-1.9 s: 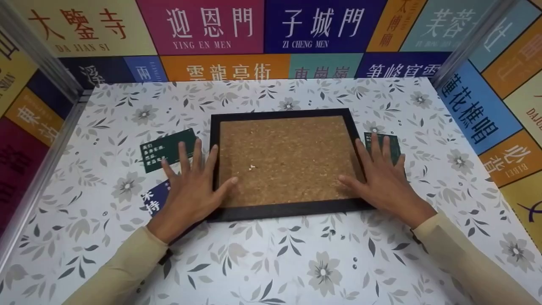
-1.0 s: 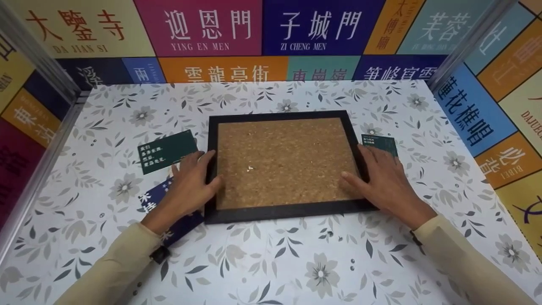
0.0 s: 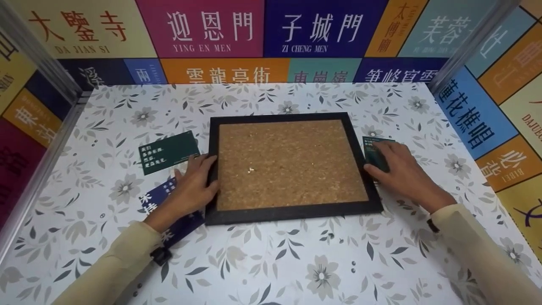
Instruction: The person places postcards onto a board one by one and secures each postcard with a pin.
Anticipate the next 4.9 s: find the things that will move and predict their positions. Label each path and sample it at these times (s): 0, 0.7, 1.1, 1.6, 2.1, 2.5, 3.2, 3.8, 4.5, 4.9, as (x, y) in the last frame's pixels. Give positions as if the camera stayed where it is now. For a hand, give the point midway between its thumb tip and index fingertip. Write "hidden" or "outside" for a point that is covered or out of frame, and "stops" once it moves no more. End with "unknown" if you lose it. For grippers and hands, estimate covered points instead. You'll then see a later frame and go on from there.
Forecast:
dark green postcard with vertical lettering: (384, 158) (384, 160) (384, 160) (385, 161) (387, 163) (391, 160) (395, 150) (378, 146) (354, 147) (341, 147)
right hand: (374, 150) (393, 145) (391, 147) (392, 149) (398, 149) (406, 143) (410, 133) (394, 128) (371, 128) (358, 128)

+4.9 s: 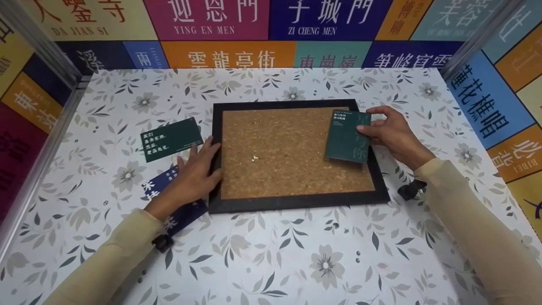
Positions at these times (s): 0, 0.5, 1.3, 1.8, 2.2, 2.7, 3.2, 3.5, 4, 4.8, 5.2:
dark green postcard with vertical lettering: (348, 136) (335, 137) (317, 136) (308, 135) (300, 136) (289, 135) (277, 136) (271, 136) (261, 136) (248, 134) (247, 136)
right hand: (367, 115) (352, 115) (333, 114) (326, 114) (316, 115) (305, 113) (291, 113) (286, 113) (276, 112) (262, 112) (261, 115)

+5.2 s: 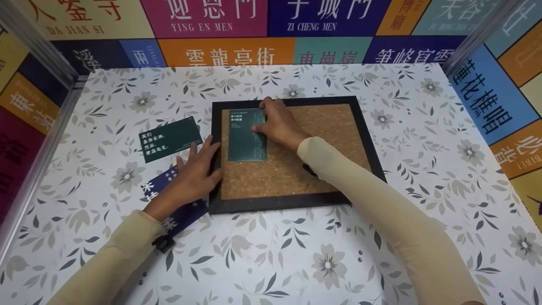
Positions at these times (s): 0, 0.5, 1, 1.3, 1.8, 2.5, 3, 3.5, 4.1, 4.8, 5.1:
right hand: (261, 114) (260, 115) (260, 116) (261, 114) (262, 113) (269, 115) (275, 120) (278, 130) (288, 139) (306, 160) (320, 173)

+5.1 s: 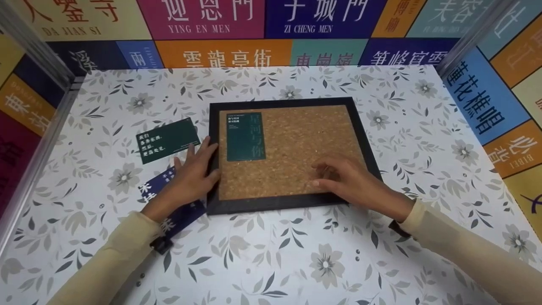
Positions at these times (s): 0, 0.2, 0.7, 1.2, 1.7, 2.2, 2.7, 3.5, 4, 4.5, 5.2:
left hand: (225, 152) (225, 152) (225, 152) (224, 152) (225, 145) (233, 145) (237, 144) (240, 145) unknown
right hand: (317, 173) (325, 183) (338, 199) (344, 213) (343, 217) stops

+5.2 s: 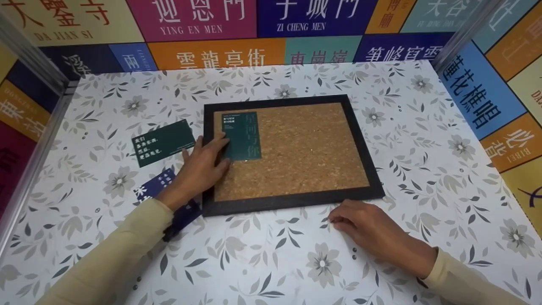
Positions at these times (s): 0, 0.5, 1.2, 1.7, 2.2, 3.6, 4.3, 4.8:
small metal pin: (330, 221) (333, 219) (327, 203) (319, 192) (309, 178) (294, 153) (287, 143) (282, 138)
right hand: (336, 219) (338, 216) (332, 200) (323, 190) (313, 177) (299, 151) (293, 139) (287, 134)

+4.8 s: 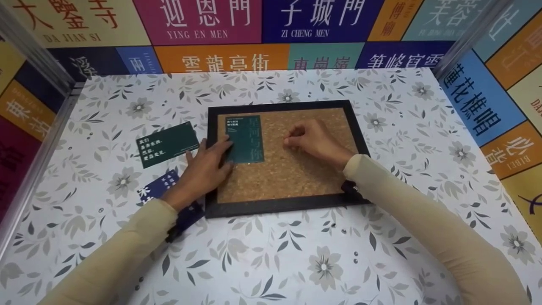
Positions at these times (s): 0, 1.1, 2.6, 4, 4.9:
small metal pin: (285, 141) (280, 134) (264, 123) (254, 116) (255, 116)
right hand: (290, 138) (286, 131) (270, 121) (261, 113) (265, 114)

